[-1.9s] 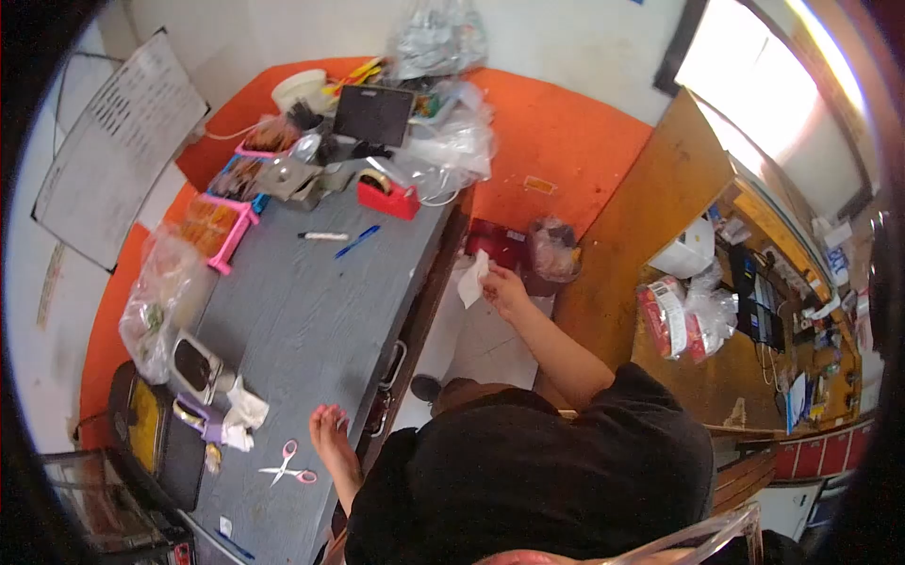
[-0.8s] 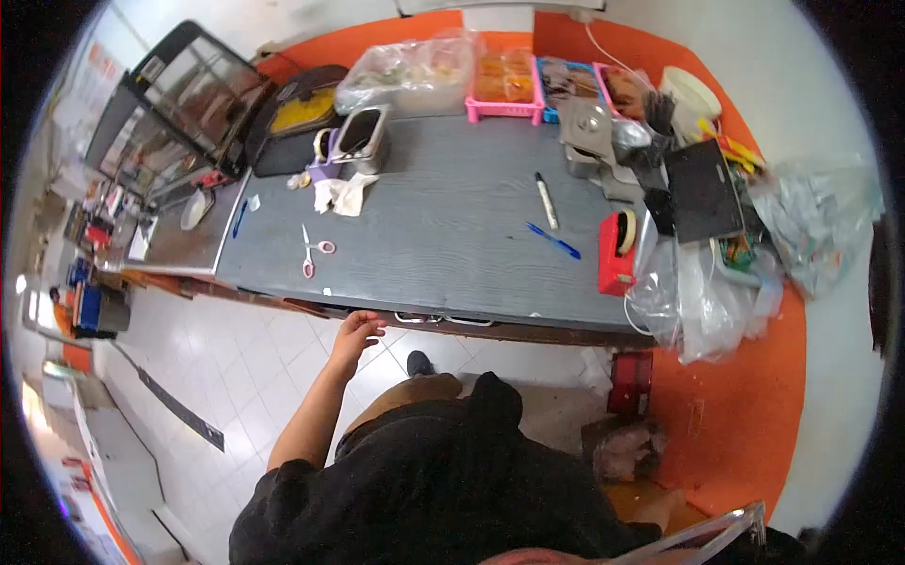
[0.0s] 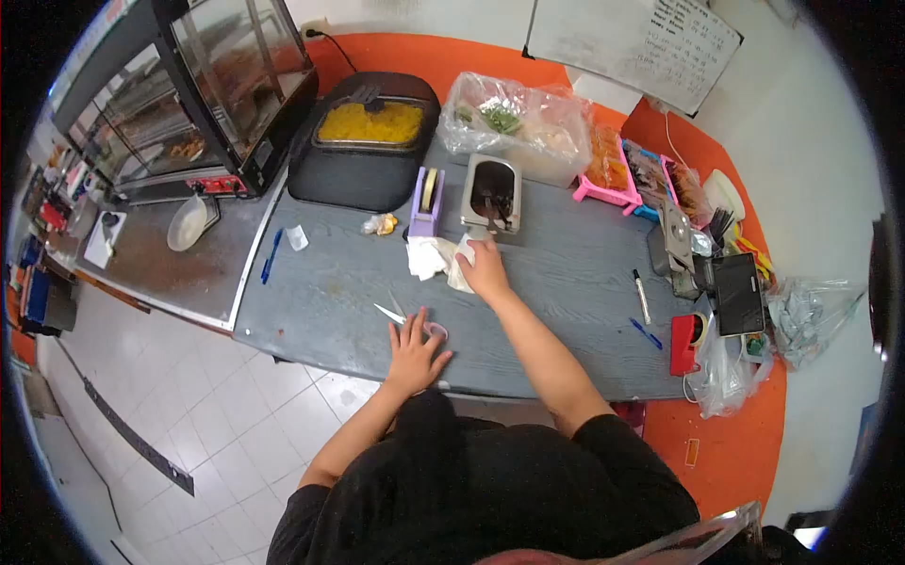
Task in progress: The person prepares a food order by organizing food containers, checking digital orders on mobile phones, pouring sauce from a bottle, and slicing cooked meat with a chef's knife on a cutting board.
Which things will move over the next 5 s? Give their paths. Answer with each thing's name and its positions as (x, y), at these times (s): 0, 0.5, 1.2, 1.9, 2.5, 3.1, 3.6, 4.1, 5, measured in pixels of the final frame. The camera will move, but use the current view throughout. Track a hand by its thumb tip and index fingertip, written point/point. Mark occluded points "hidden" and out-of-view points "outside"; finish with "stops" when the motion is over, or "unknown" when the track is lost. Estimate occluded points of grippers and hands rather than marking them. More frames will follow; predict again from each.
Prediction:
crumpled white paper towel wad: (443, 260) (427, 254) (480, 298) (437, 280) (373, 261) (366, 237) (298, 236) (301, 301) (438, 289)
pink-handled scissors: (410, 322) (387, 322) (401, 329) (538, 291) stops
blue ballpoint pen: (271, 256) (271, 256) (271, 256) (271, 256) (271, 256) (271, 256) (271, 256) (274, 236) (272, 234)
left hand: (447, 355)/(437, 338) (380, 355)/(366, 326) (410, 337)/(400, 310) (409, 354)/(400, 340) (338, 470)/(330, 469) (267, 322)/(259, 313) (253, 319)/(251, 307) (261, 262)/(264, 252) (225, 364)/(243, 366)
right hand: (463, 262)/(471, 246) (435, 267)/(425, 253) (473, 305)/(476, 292) (435, 293)/(424, 278) (379, 271)/(364, 266) (373, 245)/(357, 231) (304, 238)/(290, 233) (318, 305)/(306, 296) (437, 311)/(440, 296)

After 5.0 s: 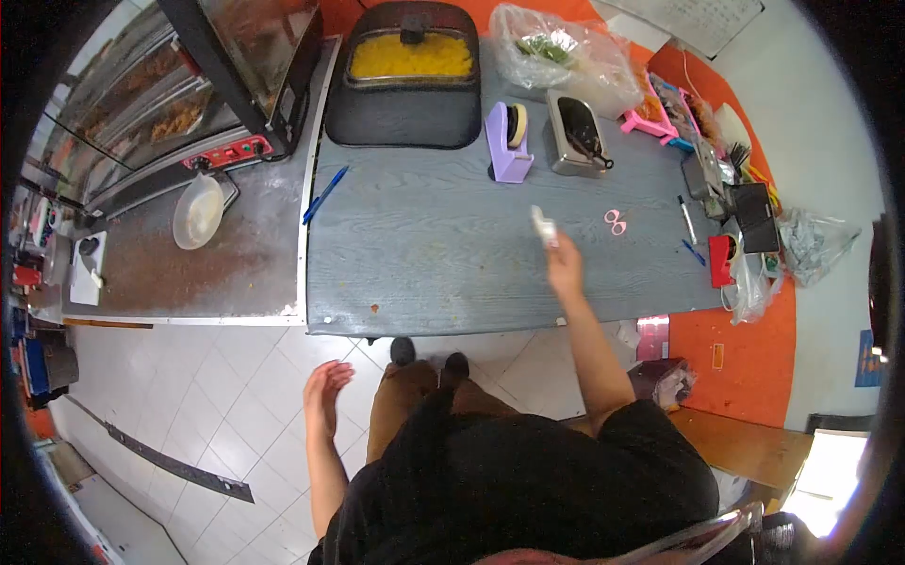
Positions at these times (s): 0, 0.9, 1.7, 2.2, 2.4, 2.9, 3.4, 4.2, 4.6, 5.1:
crumpled white paper towel wad: (544, 229) (337, 319) (406, 351) (621, 466) (636, 474) (700, 423) hidden hidden hidden hidden
left hand: (320, 370)/(339, 364) (292, 308)/(356, 334) (328, 316)/(370, 350) (560, 352)/(565, 368) (615, 365)/(612, 379) (695, 382)/(689, 391) (745, 390)/(734, 397) (750, 405)/(746, 409) (687, 455)/(668, 450) (628, 389)/(634, 404)
right hand: (545, 250)/(544, 234) (342, 324)/(336, 310) (408, 368)/(415, 345) (624, 473)/(627, 463) (638, 481)/(642, 472) (700, 429)/(698, 426) (653, 440)/(647, 440) (480, 497)/(474, 494) (501, 530)/(497, 529) (554, 499)/(553, 496)

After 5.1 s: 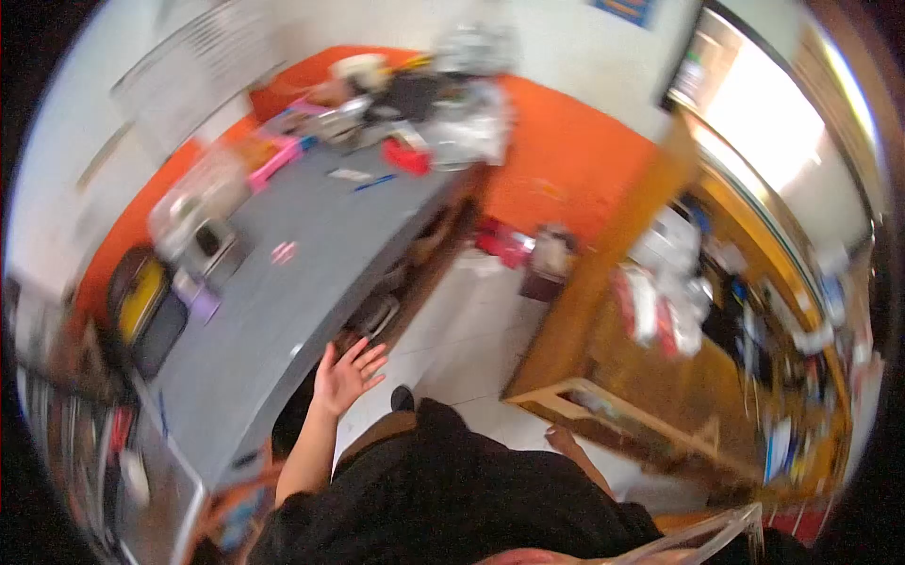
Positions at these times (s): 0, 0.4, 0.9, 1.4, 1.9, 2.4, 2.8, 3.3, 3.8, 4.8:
steel food pan with tongs: (212, 243) (212, 243) (212, 243) (211, 246) (244, 329) (409, 441) (614, 503) (715, 492) (767, 450) (789, 476)
left hand: (331, 342)/(371, 339) (238, 410)/(260, 395) (202, 472)/(211, 458) (193, 441)/(205, 423) (226, 357)/(239, 353) (381, 430)/(386, 422) (600, 494)/(596, 493) (710, 478)/(707, 481) (762, 438)/(760, 438) (789, 463)/(786, 466)
right hand: (538, 438)/(538, 436) (469, 409)/(468, 404) (285, 326)/(283, 324) (231, 238)/(230, 241) (262, 348)/(263, 352) (425, 485)/(422, 474) outside outside outside unknown

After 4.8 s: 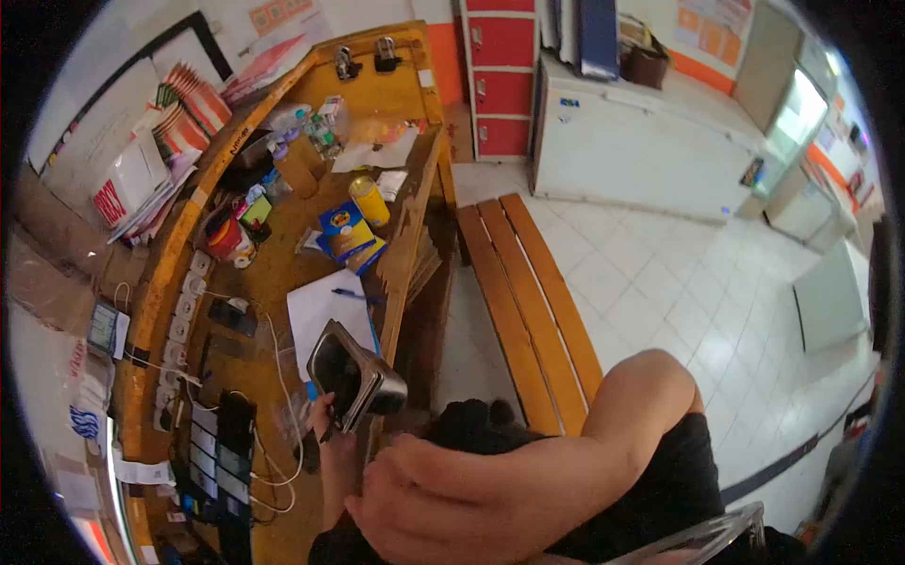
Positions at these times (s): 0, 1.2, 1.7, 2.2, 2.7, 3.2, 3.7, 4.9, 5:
steel food pan with tongs: (352, 374) (307, 309) (323, 311) (348, 346) (439, 487) outside outside hidden hidden
amber squeeze bottle: (307, 153) (307, 153) (309, 157) (323, 139) (281, 330) outside outside hidden hidden
purple nozzle cap: (290, 130) (290, 130) (294, 134) (316, 88) (243, 253) outside outside hidden hidden
left hand: (325, 394)/(336, 386) (303, 328)/(301, 325) (329, 320)/(326, 323) (360, 355)/(356, 353) (468, 496)/(464, 496) outside outside unknown
right hand: (410, 522)/(389, 506) (309, 140)/(303, 122) (299, 150)/(291, 123) (320, 99)/(322, 87) (277, 270)/(235, 232) outside unknown

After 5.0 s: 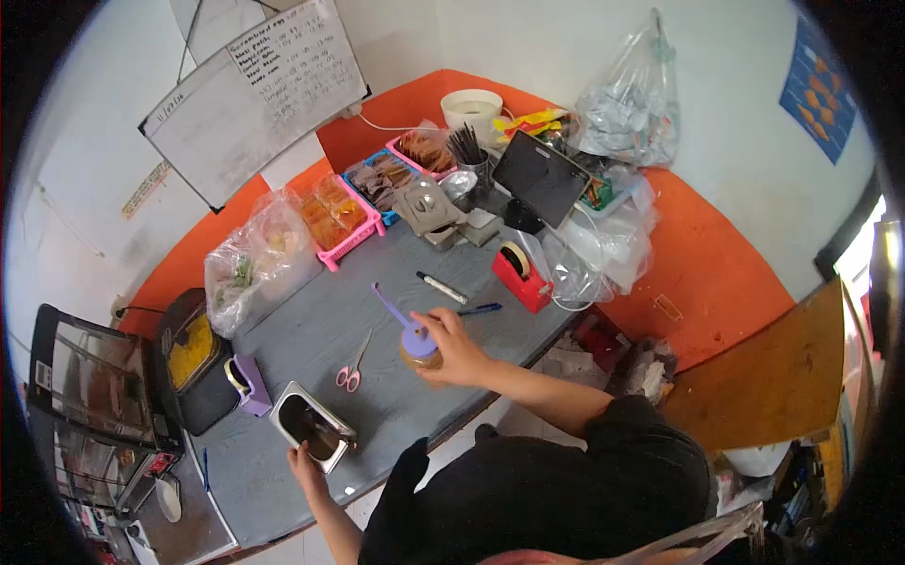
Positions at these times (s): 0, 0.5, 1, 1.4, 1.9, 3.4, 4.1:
amber squeeze bottle: (419, 353) (408, 370) (443, 413) (443, 429) (443, 442) hidden (462, 416)
purple nozzle cap: (419, 339) (417, 345) (473, 393) (493, 443) outside hidden hidden
left hand: (306, 444)/(301, 438) (437, 388)/(382, 349) (457, 433)/(441, 379) (456, 447)/(445, 388) (440, 461)/(444, 408) (641, 564)/(643, 543) outside
right hand: (420, 373)/(415, 321) (397, 370)/(404, 326) (468, 422)/(439, 371) (468, 457)/(482, 419) (520, 560)/(549, 544) unknown

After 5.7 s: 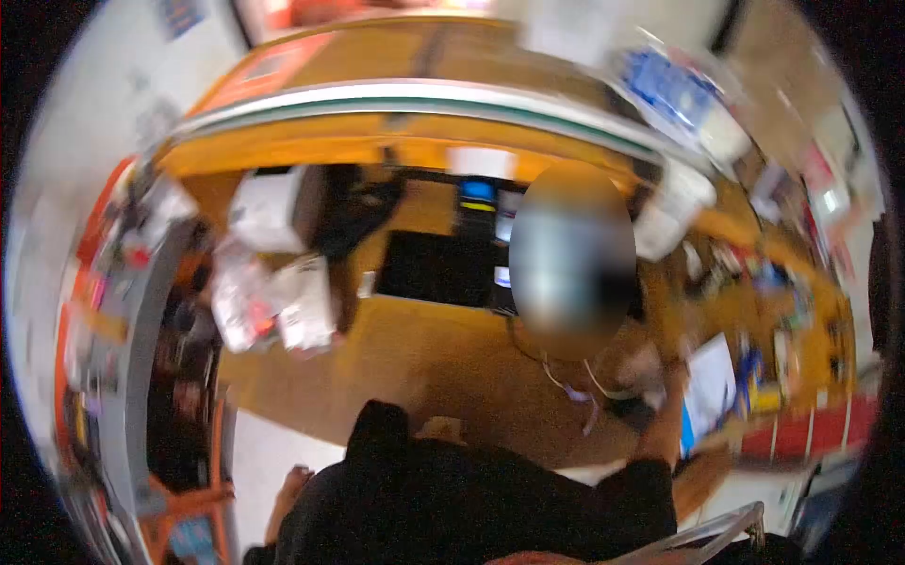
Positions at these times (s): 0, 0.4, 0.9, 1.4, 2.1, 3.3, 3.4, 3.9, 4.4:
small clear plastic bag: hidden (666, 387) (666, 363) (600, 327) (250, 445) (257, 418) (255, 413) (261, 424) (270, 403)
left hand: (318, 474)/(311, 467) (325, 454)/(321, 446) (334, 481)/(335, 472) (363, 430)/(356, 412) (246, 440)/(235, 435) (257, 427)/(254, 425) (261, 428)/(260, 426) (274, 434)/(255, 401) (284, 407)/(272, 395)
right hand: (667, 364)/(674, 361) (674, 372)/(675, 369) (666, 355)/(679, 354) (599, 334)/(597, 323) (259, 445)/(261, 440) (276, 429)/(276, 423) (268, 427)/(264, 417) (267, 425)/(263, 411) (285, 352)/(279, 329)

